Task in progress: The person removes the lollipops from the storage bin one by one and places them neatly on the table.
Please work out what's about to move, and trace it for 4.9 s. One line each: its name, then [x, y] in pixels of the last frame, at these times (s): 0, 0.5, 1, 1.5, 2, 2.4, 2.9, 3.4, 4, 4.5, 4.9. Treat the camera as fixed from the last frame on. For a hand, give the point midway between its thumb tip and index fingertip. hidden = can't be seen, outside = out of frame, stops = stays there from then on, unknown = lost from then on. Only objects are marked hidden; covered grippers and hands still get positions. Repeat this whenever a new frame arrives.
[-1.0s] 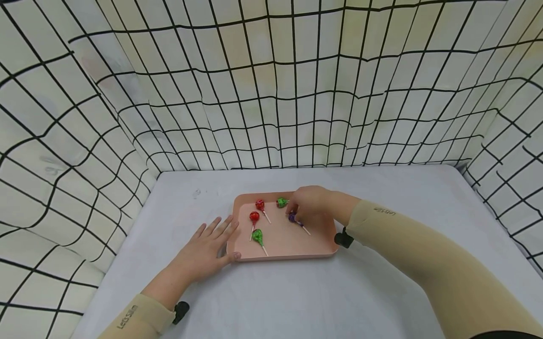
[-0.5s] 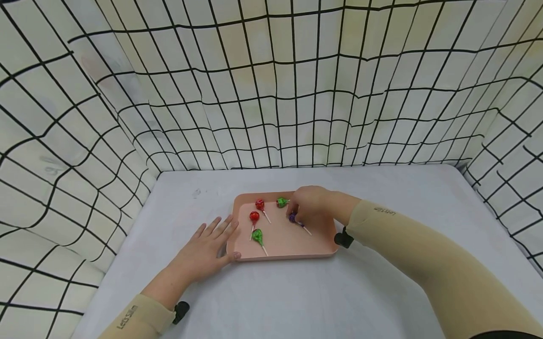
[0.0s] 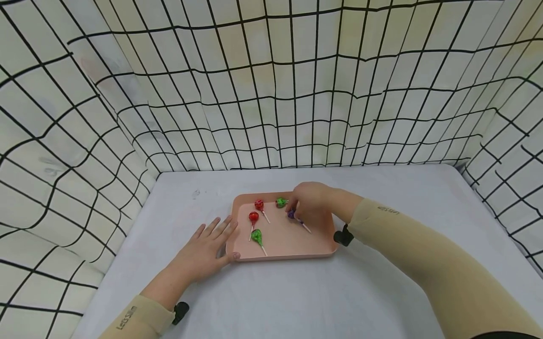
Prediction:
purple lollipop: [293, 216] [295, 209] [309, 200] [344, 197] [373, 201] [373, 205] [370, 207] stops
right hand: [279, 214] [281, 208] [296, 199] [330, 195] [359, 199] [359, 203] stops

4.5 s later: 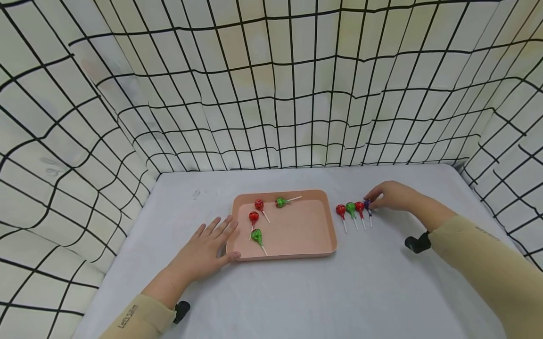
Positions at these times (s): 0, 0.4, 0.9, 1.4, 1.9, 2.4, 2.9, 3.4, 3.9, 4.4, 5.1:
right hand: [355, 204] [355, 205] [355, 201] [351, 198] [328, 196] [294, 200] [269, 214] [251, 228] [245, 234] [245, 238] [249, 234]

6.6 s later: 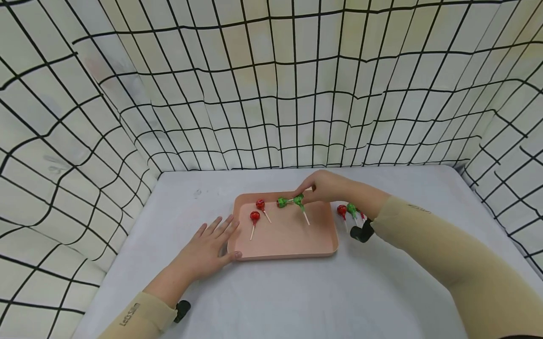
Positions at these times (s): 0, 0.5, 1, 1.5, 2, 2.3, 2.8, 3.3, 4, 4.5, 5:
green lollipop: [300, 202] [331, 195] [364, 197] [382, 201] [381, 205] stops
right hand: [286, 200] [317, 193] [351, 195] [367, 198] [367, 202] [365, 203] [366, 200] [359, 196] [332, 191] [307, 193] [282, 198]

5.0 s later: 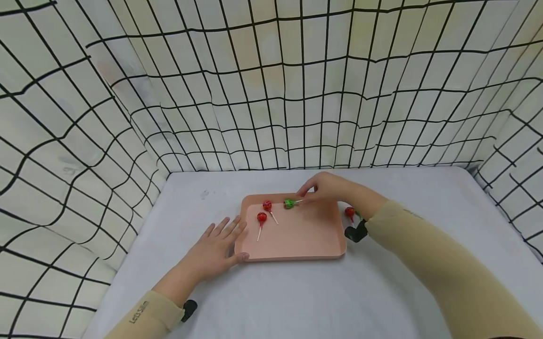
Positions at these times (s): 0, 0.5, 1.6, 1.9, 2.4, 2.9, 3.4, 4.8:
red lollipop: [261, 219] [261, 219] [261, 219] [262, 219] [263, 217] [272, 209] [291, 203] [384, 201]
right hand: [289, 200] [270, 208] [249, 220] [249, 220] [251, 216] [260, 210] [278, 203] [370, 201]

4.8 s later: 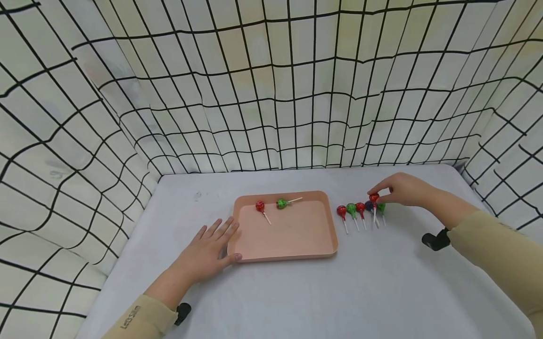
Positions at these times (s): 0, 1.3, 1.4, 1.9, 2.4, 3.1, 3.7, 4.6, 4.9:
red lollipop: [374, 200] [393, 205] stops
right hand: [360, 199] [380, 200] [380, 201] [376, 203] [375, 203] [372, 197] [360, 195] [318, 194] [308, 194]

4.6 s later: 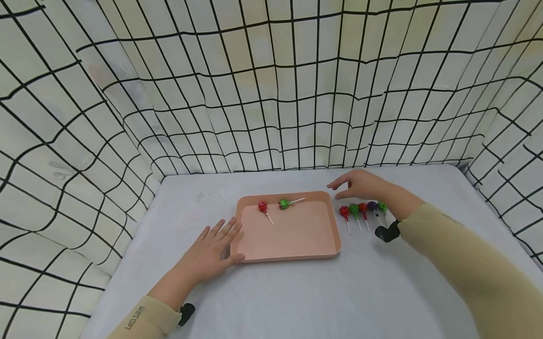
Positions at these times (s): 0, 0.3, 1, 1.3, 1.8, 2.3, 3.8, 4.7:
right hand: [321, 194] [311, 195] [283, 199] [276, 202] [273, 208] stops

